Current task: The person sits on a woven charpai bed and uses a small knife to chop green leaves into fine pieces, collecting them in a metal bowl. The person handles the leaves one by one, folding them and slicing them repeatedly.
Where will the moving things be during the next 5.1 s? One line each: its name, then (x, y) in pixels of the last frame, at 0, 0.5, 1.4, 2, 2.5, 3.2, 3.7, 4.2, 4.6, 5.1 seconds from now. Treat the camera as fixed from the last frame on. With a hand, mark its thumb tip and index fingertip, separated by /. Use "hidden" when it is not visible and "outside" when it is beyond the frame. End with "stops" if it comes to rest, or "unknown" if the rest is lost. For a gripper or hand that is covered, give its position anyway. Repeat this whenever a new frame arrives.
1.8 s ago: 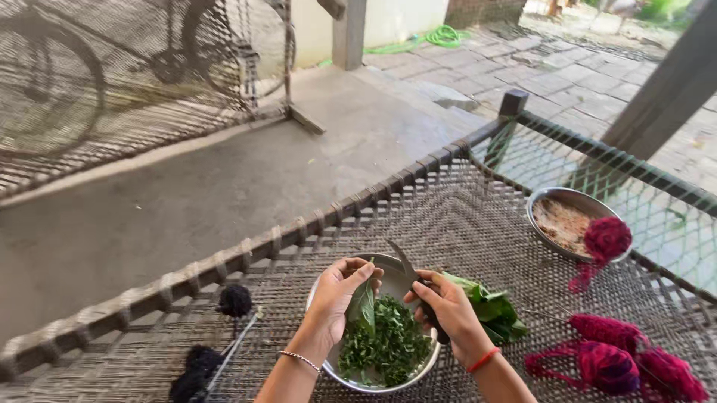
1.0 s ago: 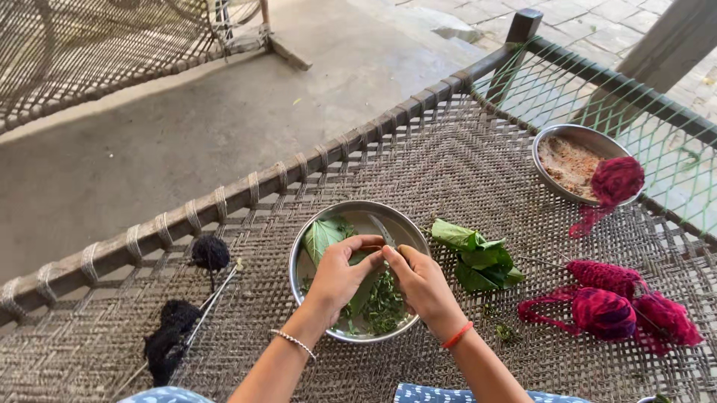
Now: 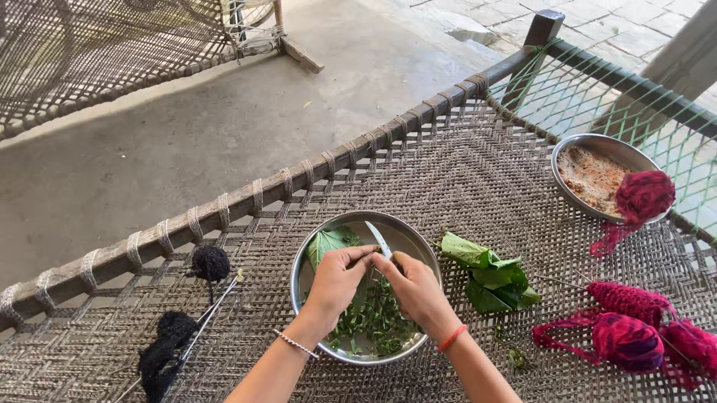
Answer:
small knife with black handle: (391, 257) (383, 252) (382, 256) (392, 248) (403, 245) (399, 248) (390, 249) (395, 245) (387, 251) (393, 247)
rolled green leaf: (367, 265) (368, 257) (370, 247) (379, 255) (389, 250) (385, 249) (382, 246) (390, 247) (378, 248) (385, 252)
left hand: (373, 258)/(379, 250) (372, 254)/(377, 242) (370, 249)/(376, 243) (379, 258)/(385, 243) (389, 252)/(402, 247) (383, 250)/(395, 240) (380, 248)/(393, 247) (389, 257)/(403, 243) (378, 250)/(382, 245) (382, 260)/(391, 249)
right hand: (380, 259)/(390, 281) (389, 251)/(386, 274) (386, 255)/(387, 285) (393, 250)/(390, 270) (393, 248)/(398, 266) (394, 251)/(401, 278) (396, 251)/(401, 281) (396, 251)/(393, 272) (394, 252)/(400, 282) (394, 255)/(403, 272)

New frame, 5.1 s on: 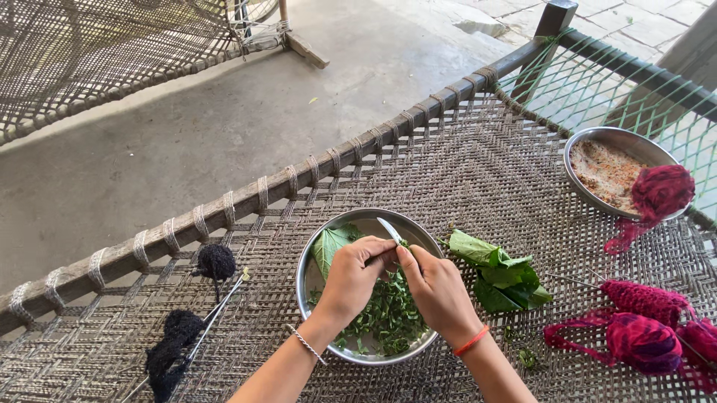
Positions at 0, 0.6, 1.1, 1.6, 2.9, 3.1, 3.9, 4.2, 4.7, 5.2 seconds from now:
right hand: (402, 252)/(412, 269) (401, 254)/(408, 261) (403, 249)/(412, 280) (400, 249)/(406, 276) (401, 251)/(404, 273) (406, 252)/(406, 271) (402, 256)/(416, 265) (398, 257)/(413, 280) (400, 255)/(418, 271) (401, 254)/(413, 285)

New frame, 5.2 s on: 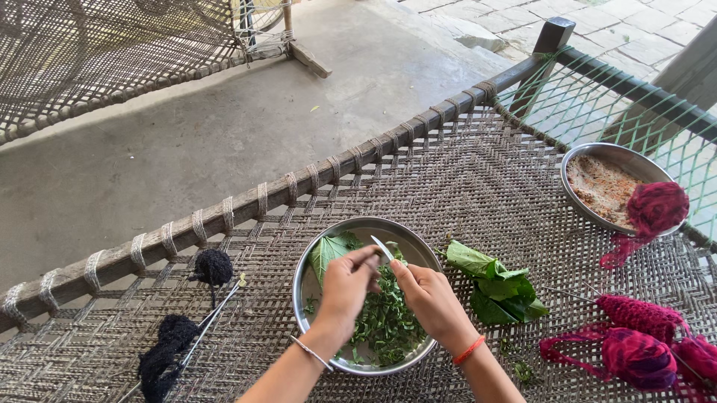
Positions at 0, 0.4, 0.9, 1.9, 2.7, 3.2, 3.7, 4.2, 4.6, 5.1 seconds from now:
small knife with black handle: (394, 260) (404, 252) (395, 255) (395, 251) (401, 251) (407, 247) (411, 270) (401, 252) (395, 251) (399, 255)
rolled green leaf: (379, 256) (400, 256) (387, 258) (385, 255) (391, 254) (403, 256) (396, 264) (396, 257) (390, 256) (389, 257)
left hand: (376, 259)/(383, 251) (398, 264)/(407, 257) (383, 261)/(389, 249) (379, 256)/(388, 246) (384, 255)/(394, 252) (390, 263)/(406, 256) (386, 277)/(397, 269) (390, 266)/(401, 257) (383, 261)/(390, 249) (384, 264)/(396, 256)
right hand: (398, 262)/(409, 293) (401, 261)/(411, 278) (396, 257)/(401, 286) (396, 257)/(403, 288) (404, 261)/(408, 286) (401, 261)/(406, 283) (396, 272)/(417, 293) (395, 262)/(416, 284) (398, 255)/(408, 281) (391, 262)/(411, 279)

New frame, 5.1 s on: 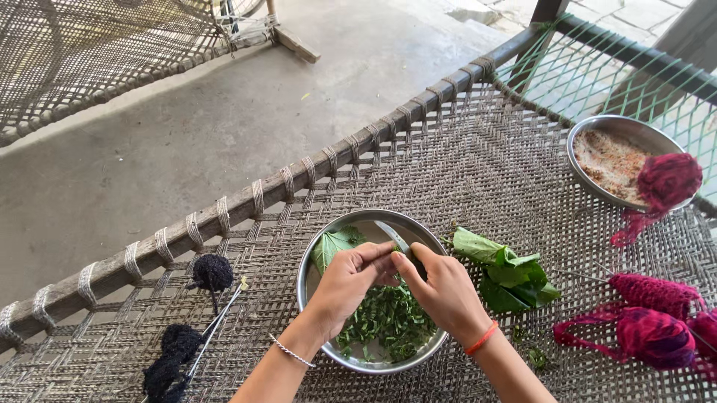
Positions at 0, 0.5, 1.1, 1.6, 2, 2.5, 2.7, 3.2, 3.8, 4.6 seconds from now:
small knife with black handle: (406, 247) (396, 250) (411, 252) (396, 248) (402, 256) (432, 247) (444, 254) (447, 258) (445, 252) (420, 263)
rolled green leaf: (395, 250) (375, 241) (396, 253) (390, 251) (389, 257) hidden hidden hidden hidden hidden
broad green leaf: (332, 247) (332, 247) (332, 247) (332, 247) (332, 247) (332, 247) (332, 247) (336, 255) (347, 221) (389, 271)
left hand: (391, 257)/(403, 248) (371, 241)/(382, 237) (391, 260)/(400, 249) (384, 253)/(390, 246) (389, 262)/(396, 255) (379, 311)/(385, 271) (381, 346)/(402, 307) (342, 281)/(332, 264) (349, 247)/(350, 236) (399, 304)/(377, 243)
right hand: (398, 255)/(419, 270) (401, 255)/(414, 287) (401, 255)/(421, 269) (402, 251)/(413, 280) (399, 262)/(412, 281) (435, 247)/(452, 275) (423, 262)/(446, 267) (432, 270)/(455, 270) (432, 268)/(437, 264) (405, 284)/(420, 283)

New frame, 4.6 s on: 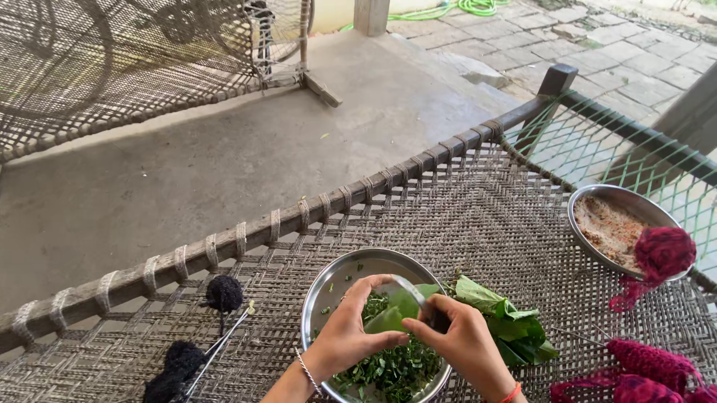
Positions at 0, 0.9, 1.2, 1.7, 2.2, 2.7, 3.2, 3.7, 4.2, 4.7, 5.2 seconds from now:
small knife with black handle: (426, 305) (419, 286) (432, 299) (429, 304) (431, 307) (437, 308) (420, 302) (410, 301) (409, 301) (404, 299) (403, 296)
broad green leaf: (400, 310) (383, 276) (379, 302) (399, 307) (387, 333) (364, 332) (366, 325) (374, 312) (386, 314) (402, 314) (410, 321)
left hand: (404, 342)/(387, 281) (384, 313)/(378, 259) (378, 317)/(390, 270) (390, 323)/(378, 312) (386, 318)/(395, 313) (382, 315)/(387, 319) (383, 300)/(395, 303) (389, 310)/(396, 302) (388, 304)/(395, 299) (384, 313)/(392, 299) (385, 300)/(392, 293)
right hand: (410, 323)/(424, 324) (407, 311)/(419, 275) (416, 312)/(419, 283) (422, 316)/(418, 307) (418, 325)/(411, 318) (420, 319)/(432, 295) (401, 305)/(411, 321) (408, 303)/(399, 320) (396, 307)/(402, 323) (403, 302)/(400, 319) (396, 300)/(396, 322)

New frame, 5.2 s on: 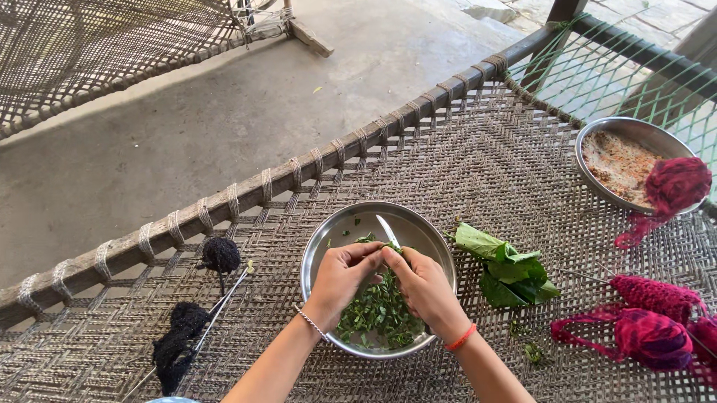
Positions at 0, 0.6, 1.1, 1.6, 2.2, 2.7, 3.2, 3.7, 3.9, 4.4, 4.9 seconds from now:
small knife with black handle: (398, 247) (381, 254) (395, 247) (401, 270) (395, 248) (397, 246) (396, 246) (386, 252) (399, 246) (388, 251) (403, 245)
broad green leaf: (381, 256) (366, 256) (381, 256) (374, 256) (380, 258) (384, 258) (383, 258) (376, 254) (384, 257) (379, 262) (378, 281)
left hand: (380, 253)/(388, 246) (371, 251)/(377, 243) (385, 255)/(393, 251) (374, 251)/(382, 246) (386, 262)/(384, 255) (384, 257)/(391, 251) (386, 267)/(392, 253) (379, 257)/(383, 248) (385, 262)/(391, 251) (381, 263)/(385, 249) (386, 263)/(397, 249)
right hand: (390, 252)/(392, 274) (383, 262)/(382, 284) (394, 250)/(383, 263) (398, 249)/(405, 282) (397, 254)/(397, 271) (395, 254)/(402, 276) (390, 253)/(401, 270) (389, 259)/(397, 286) (390, 254)/(410, 274) (393, 254)/(394, 284) (394, 255)/(412, 265)

